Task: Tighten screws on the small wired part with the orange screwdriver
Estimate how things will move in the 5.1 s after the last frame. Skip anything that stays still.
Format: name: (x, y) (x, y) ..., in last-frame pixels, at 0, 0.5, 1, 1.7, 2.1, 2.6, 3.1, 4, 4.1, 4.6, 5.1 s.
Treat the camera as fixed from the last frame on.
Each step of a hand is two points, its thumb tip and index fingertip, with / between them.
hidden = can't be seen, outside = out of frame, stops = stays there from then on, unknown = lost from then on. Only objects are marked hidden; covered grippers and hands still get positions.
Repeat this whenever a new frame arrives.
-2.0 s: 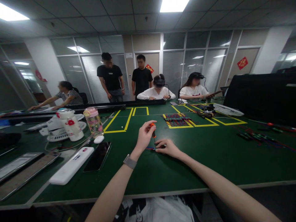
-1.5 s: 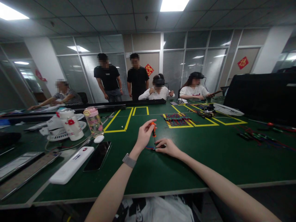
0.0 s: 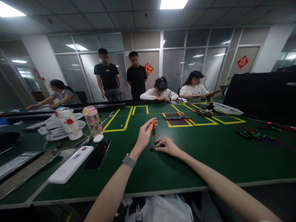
left hand: (153, 124)/(157, 119) (153, 124)/(157, 119) (152, 123)/(155, 118) (154, 125)/(155, 121) (153, 124)/(155, 119) (152, 125)/(153, 118) (153, 125)/(151, 116) (155, 127)/(153, 117) stops

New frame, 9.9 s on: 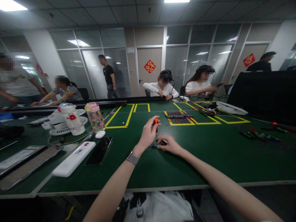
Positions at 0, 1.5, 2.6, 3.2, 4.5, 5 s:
left hand: (157, 124)/(159, 118) (159, 123)/(159, 120) (164, 123)/(164, 119) (158, 120)/(162, 116) (164, 124)/(163, 120) (161, 122)/(161, 119)

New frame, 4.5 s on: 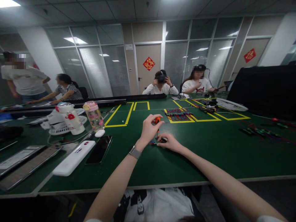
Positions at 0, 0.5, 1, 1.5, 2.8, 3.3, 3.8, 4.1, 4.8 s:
left hand: (163, 122)/(163, 118) (160, 120)/(160, 116) (161, 120)/(162, 117) (159, 119)/(161, 117) (159, 119)/(161, 116) (160, 120)/(161, 117) (162, 121)/(163, 117) (157, 118)/(161, 114) (159, 120)/(159, 117)

